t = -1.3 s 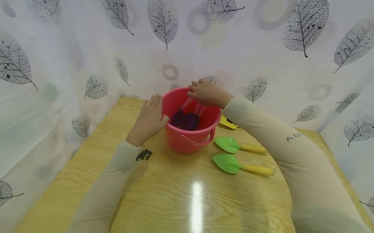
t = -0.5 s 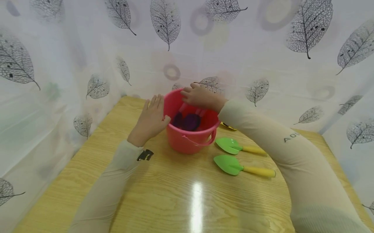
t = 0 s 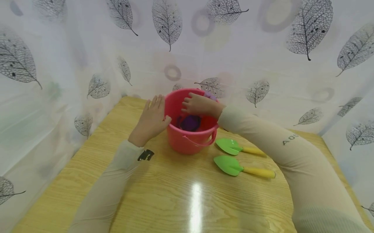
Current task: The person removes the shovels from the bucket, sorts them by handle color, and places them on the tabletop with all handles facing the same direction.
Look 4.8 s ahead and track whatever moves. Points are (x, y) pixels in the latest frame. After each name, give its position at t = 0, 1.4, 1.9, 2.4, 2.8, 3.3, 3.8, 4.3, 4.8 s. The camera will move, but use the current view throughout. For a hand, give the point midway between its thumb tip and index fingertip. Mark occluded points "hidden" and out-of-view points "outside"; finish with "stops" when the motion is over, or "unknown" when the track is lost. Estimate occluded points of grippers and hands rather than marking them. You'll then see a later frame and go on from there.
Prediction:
purple shovel with pink handle: (181, 118) (189, 108) (195, 105) (200, 100) (206, 97) (218, 97) (230, 101) (242, 103) (256, 110)
right hand: (185, 112) (200, 98) (209, 97) (214, 93) (222, 91) (234, 94) (245, 99) (257, 101) (270, 110)

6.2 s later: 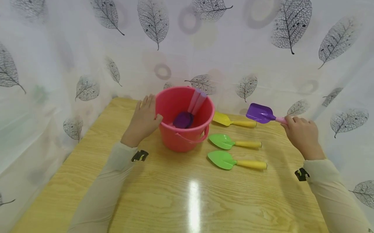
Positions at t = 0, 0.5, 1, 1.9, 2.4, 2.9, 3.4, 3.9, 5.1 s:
purple shovel with pink handle: (272, 117) (276, 122) (280, 125) (288, 135) (289, 140) (289, 144) (289, 144) (289, 143) (285, 137)
right hand: (286, 123) (290, 128) (294, 132) (302, 138) (303, 143) (302, 147) (301, 146) (301, 145) (296, 137)

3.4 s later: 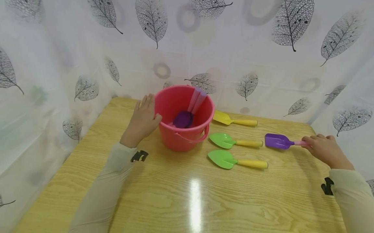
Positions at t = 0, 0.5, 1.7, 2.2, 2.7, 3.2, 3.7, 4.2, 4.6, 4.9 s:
purple shovel with pink handle: (290, 143) (291, 142) (287, 135) stops
right hand: (303, 145) (302, 143) (297, 136) (297, 137) (298, 137) (297, 137) (298, 137) (299, 135) (302, 131) (303, 129)

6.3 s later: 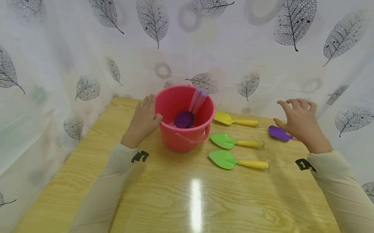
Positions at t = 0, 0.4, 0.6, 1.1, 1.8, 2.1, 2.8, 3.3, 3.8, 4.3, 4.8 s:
right hand: (277, 112) (268, 111) (262, 111) (248, 111) (231, 106) (225, 107) (210, 106) (203, 105) (198, 105) (194, 101) (191, 105)

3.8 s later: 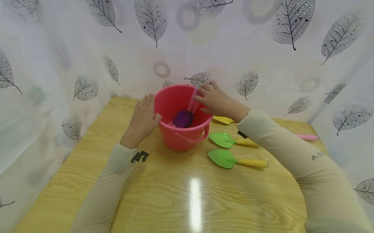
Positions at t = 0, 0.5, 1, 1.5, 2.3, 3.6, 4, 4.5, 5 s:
right hand: (197, 104) (193, 101) (190, 105) (190, 106) (188, 108) (185, 106) (186, 105) (188, 105) (192, 102)

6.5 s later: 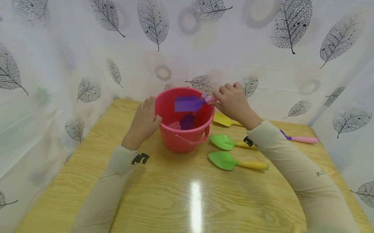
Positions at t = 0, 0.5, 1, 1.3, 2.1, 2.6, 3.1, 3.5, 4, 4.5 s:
purple shovel with pink handle: (202, 102) (211, 98) (221, 97) (227, 99) (241, 105) (252, 109) (267, 113) (278, 117) (291, 124) (294, 131)
right hand: (213, 99) (223, 97) (234, 97) (239, 99) (253, 105) (265, 110) (281, 115) (291, 119) (304, 128) (304, 133)

